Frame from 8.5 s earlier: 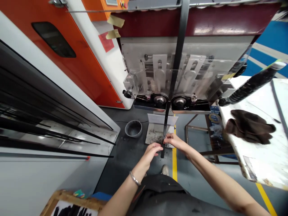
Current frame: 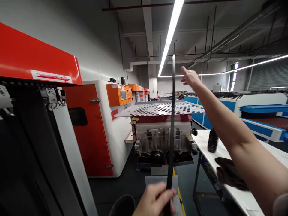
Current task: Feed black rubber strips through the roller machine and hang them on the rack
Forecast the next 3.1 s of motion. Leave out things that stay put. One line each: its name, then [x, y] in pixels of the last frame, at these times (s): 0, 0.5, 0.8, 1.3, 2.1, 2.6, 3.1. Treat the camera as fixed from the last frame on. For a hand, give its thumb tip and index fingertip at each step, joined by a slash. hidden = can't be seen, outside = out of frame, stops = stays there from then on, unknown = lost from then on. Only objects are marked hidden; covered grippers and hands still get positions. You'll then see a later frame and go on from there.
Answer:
black rubber strip: [172, 132] [161, 133] [164, 87] [161, 99] [163, 111] [164, 121] [165, 123]
left hand: [171, 180]/[175, 189] [161, 125]/[165, 139] [168, 77]/[167, 80] [164, 93]/[164, 94] [166, 108]/[164, 108] [156, 138]/[155, 136] outside
right hand: [184, 68]/[181, 76] [159, 144]/[161, 150] [161, 115]/[162, 115] [159, 115]/[162, 117] [165, 127]/[168, 127] [173, 176]/[175, 181] [168, 175]/[167, 173]

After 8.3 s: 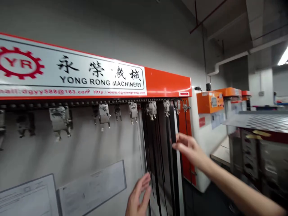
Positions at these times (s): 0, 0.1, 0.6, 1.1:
left hand: [150, 184]/[151, 176] [151, 140]/[149, 132] [155, 102]/[156, 110] [158, 104]/[156, 110]
right hand: [173, 145]/[176, 145] [167, 153]/[170, 154] [159, 149]/[162, 150] [154, 143]/[156, 143]

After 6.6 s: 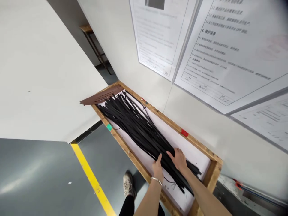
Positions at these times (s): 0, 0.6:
bundle of black rubber strips: [144, 133] [148, 149]
left hand: [162, 154]/[162, 156] [161, 163]/[161, 162]
right hand: [169, 151]/[173, 150] [162, 166]/[159, 166]

